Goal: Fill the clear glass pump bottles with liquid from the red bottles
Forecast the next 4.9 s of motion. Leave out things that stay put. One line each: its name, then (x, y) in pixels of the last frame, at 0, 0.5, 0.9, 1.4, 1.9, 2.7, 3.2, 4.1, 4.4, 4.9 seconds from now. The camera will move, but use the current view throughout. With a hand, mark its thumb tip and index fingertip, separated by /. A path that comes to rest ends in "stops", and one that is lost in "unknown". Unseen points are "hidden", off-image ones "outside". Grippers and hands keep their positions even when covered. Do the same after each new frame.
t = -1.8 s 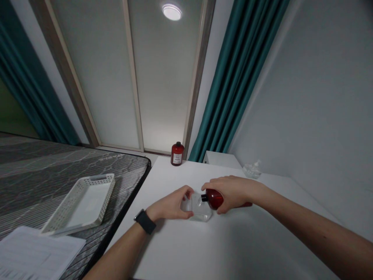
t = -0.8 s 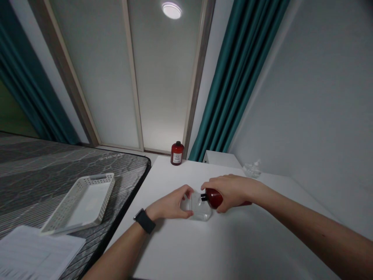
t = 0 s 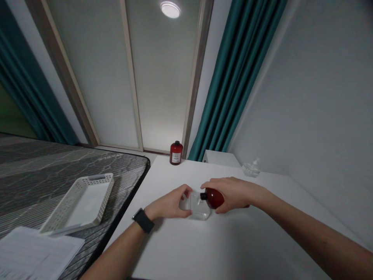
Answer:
red bottle: (218, 198) (218, 191) (218, 187) (214, 180) (208, 175) stops
left hand: (190, 215)/(193, 197) (190, 214)/(193, 196) (189, 213)/(192, 197) (188, 213)/(192, 197) (188, 213)/(192, 197) (187, 213)/(192, 196) (190, 209)/(194, 191) (189, 196)/(192, 188) (192, 206)/(195, 188) (194, 206)/(196, 189)
right hand: (218, 214)/(203, 193) (216, 206)/(208, 180) (214, 187)/(217, 170) (210, 178)/(215, 166) (205, 176)/(211, 162) (199, 217)/(200, 187) (198, 213)/(201, 185) (204, 209)/(202, 185) stops

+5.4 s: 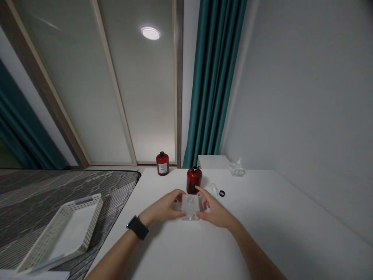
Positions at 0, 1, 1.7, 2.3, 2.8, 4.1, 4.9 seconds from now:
white pump head with tube: (214, 188) (214, 186) (215, 185) (208, 190) (203, 181) (190, 198) (191, 198)
right hand: (198, 213)/(196, 187) (215, 187)/(212, 183) (213, 187)/(211, 182) (210, 185)/(208, 181) (206, 181)/(207, 174) (194, 201)/(190, 193) (193, 203)/(190, 187)

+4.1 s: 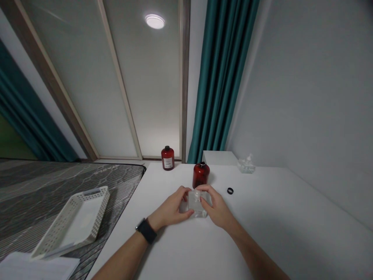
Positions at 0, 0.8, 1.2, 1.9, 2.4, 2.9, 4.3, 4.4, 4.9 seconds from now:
right hand: (202, 198)/(197, 190) (200, 200)/(197, 184) (200, 202)/(197, 183) (203, 204)/(200, 180) (202, 204)/(200, 178) (202, 203)/(198, 180) stops

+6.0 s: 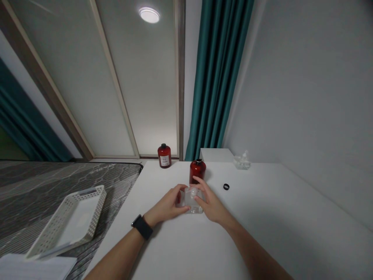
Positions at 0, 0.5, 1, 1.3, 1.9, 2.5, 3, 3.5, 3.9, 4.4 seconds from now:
left hand: (189, 208)/(189, 190) (191, 209)/(188, 190) (194, 210)/(187, 193) (192, 208)/(185, 199) (190, 209)/(191, 187) (191, 209)/(190, 190) stops
right hand: (194, 197)/(193, 178) (194, 196)/(192, 179) (194, 194)/(193, 179) (195, 194)/(194, 180) (195, 199)/(190, 187) (195, 200)/(190, 189) (194, 197)/(191, 183) (194, 196)/(193, 181) (195, 200)/(189, 186) (193, 199)/(189, 186)

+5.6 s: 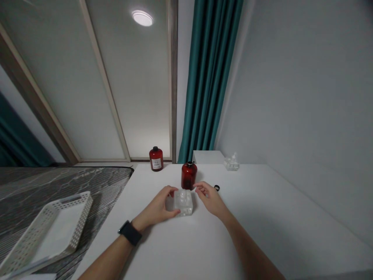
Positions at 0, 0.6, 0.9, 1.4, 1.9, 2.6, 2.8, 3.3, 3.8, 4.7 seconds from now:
red bottle: (189, 177) (189, 177) (189, 177) (189, 177) (189, 177) (188, 178) (188, 183) (185, 195) stops
square clear glass bottle: (183, 202) (165, 187) (165, 185) (164, 184) (164, 184) (164, 184) (164, 184) (164, 184) (164, 184) (163, 179)
white pump head with tube: (184, 194) (165, 179) (165, 178) (164, 177) (164, 177) (164, 177) (164, 177) (164, 177) (164, 177) (163, 171)
left hand: (177, 209)/(179, 192) (162, 190)/(159, 178) (162, 190)/(158, 177) (156, 181)/(156, 175) (166, 191)/(170, 190) (166, 191)/(170, 187) (168, 192)/(172, 187) (178, 200)/(179, 186) (165, 194)/(169, 185) (173, 204)/(180, 190)
right hand: (196, 189)/(193, 187) (191, 193)/(188, 189) (191, 194)/(188, 189) (191, 195)/(188, 188) (198, 183)/(203, 171) (188, 179)/(202, 161) (188, 186)/(202, 165) (185, 201)/(193, 176) (189, 198)/(192, 177) (187, 200)/(190, 181)

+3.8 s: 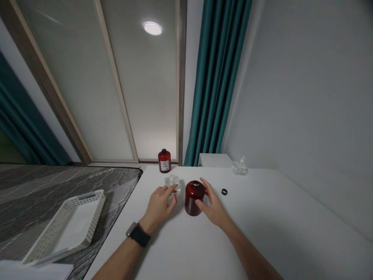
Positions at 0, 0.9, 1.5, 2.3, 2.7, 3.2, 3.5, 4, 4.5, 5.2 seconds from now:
black bottle cap: (224, 191) (224, 191) (224, 191) (224, 191) (224, 191) (224, 191) (226, 190) (213, 191) (207, 190) (207, 187)
left hand: (173, 195)/(178, 187) (182, 205)/(189, 192) (183, 200)/(188, 186) (187, 199)/(188, 184) stops
right hand: (197, 200)/(200, 180) (195, 203)/(198, 184) (200, 197)/(201, 187) (201, 196)/(198, 190) (211, 194)/(209, 180) (228, 195)/(226, 188) (227, 194)/(224, 191) (213, 196)/(210, 192) (206, 196)/(201, 187) (205, 192)/(201, 180)

